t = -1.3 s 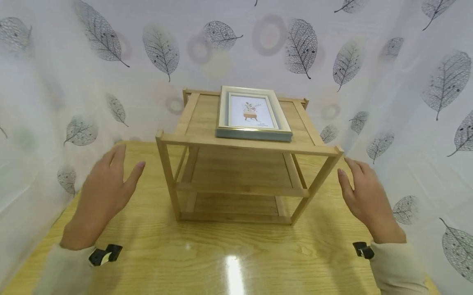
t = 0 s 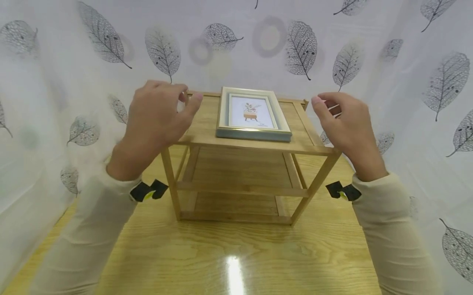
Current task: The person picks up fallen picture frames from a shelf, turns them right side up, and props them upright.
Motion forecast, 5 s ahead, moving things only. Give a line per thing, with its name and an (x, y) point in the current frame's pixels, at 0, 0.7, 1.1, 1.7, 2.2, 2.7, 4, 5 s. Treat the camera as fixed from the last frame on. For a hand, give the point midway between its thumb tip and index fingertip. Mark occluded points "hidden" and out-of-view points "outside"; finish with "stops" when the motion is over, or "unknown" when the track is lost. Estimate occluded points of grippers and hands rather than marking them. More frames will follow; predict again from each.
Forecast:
cream and blue picture frame: (251, 112) (251, 112) (251, 112) (251, 112) (251, 106) (252, 100) (255, 83) (257, 77)
left hand: (194, 96) (212, 117) (214, 122) (214, 121) (215, 120) (219, 116) (223, 105) (223, 96)
right hand: (316, 97) (281, 116) (281, 121) (281, 122) (282, 118) (282, 115) (286, 107) (290, 105)

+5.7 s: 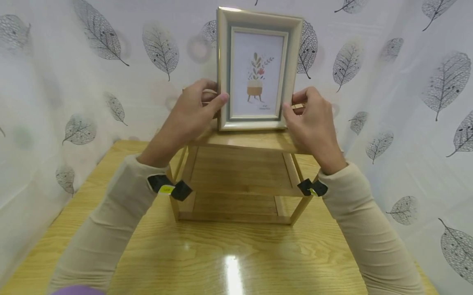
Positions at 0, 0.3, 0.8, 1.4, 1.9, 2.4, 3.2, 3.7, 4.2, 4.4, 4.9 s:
left hand: (225, 94) (225, 94) (225, 96) (227, 100) (234, 103) (239, 104) (241, 105) (242, 106) (245, 104) (245, 102) (253, 106)
right hand: (288, 104) (288, 104) (288, 103) (278, 108) (263, 112) (257, 112) (255, 106) stops

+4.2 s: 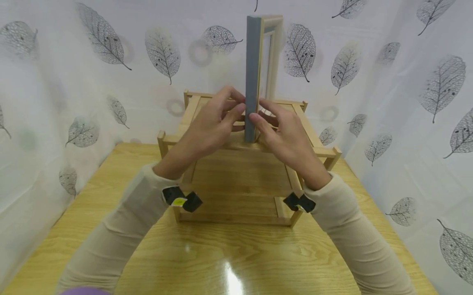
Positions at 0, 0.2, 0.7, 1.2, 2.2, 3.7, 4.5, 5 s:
cream and blue picture frame: (261, 78) (260, 78) (259, 78) (256, 78) (253, 79) stops
left hand: (245, 106) (245, 104) (253, 109) (253, 111) (231, 111) (225, 110) (245, 111) (255, 117)
right hand: (251, 107) (251, 108) (252, 109) (252, 112) (256, 119) (256, 112) (281, 100) (284, 102)

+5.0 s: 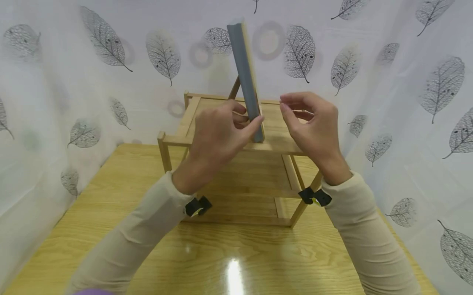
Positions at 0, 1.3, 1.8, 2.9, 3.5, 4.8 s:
cream and blue picture frame: (248, 80) (246, 80) (246, 80) (249, 78) (252, 78) (258, 79)
left hand: (254, 118) (255, 117) (248, 116) (239, 114) (235, 115) (225, 113)

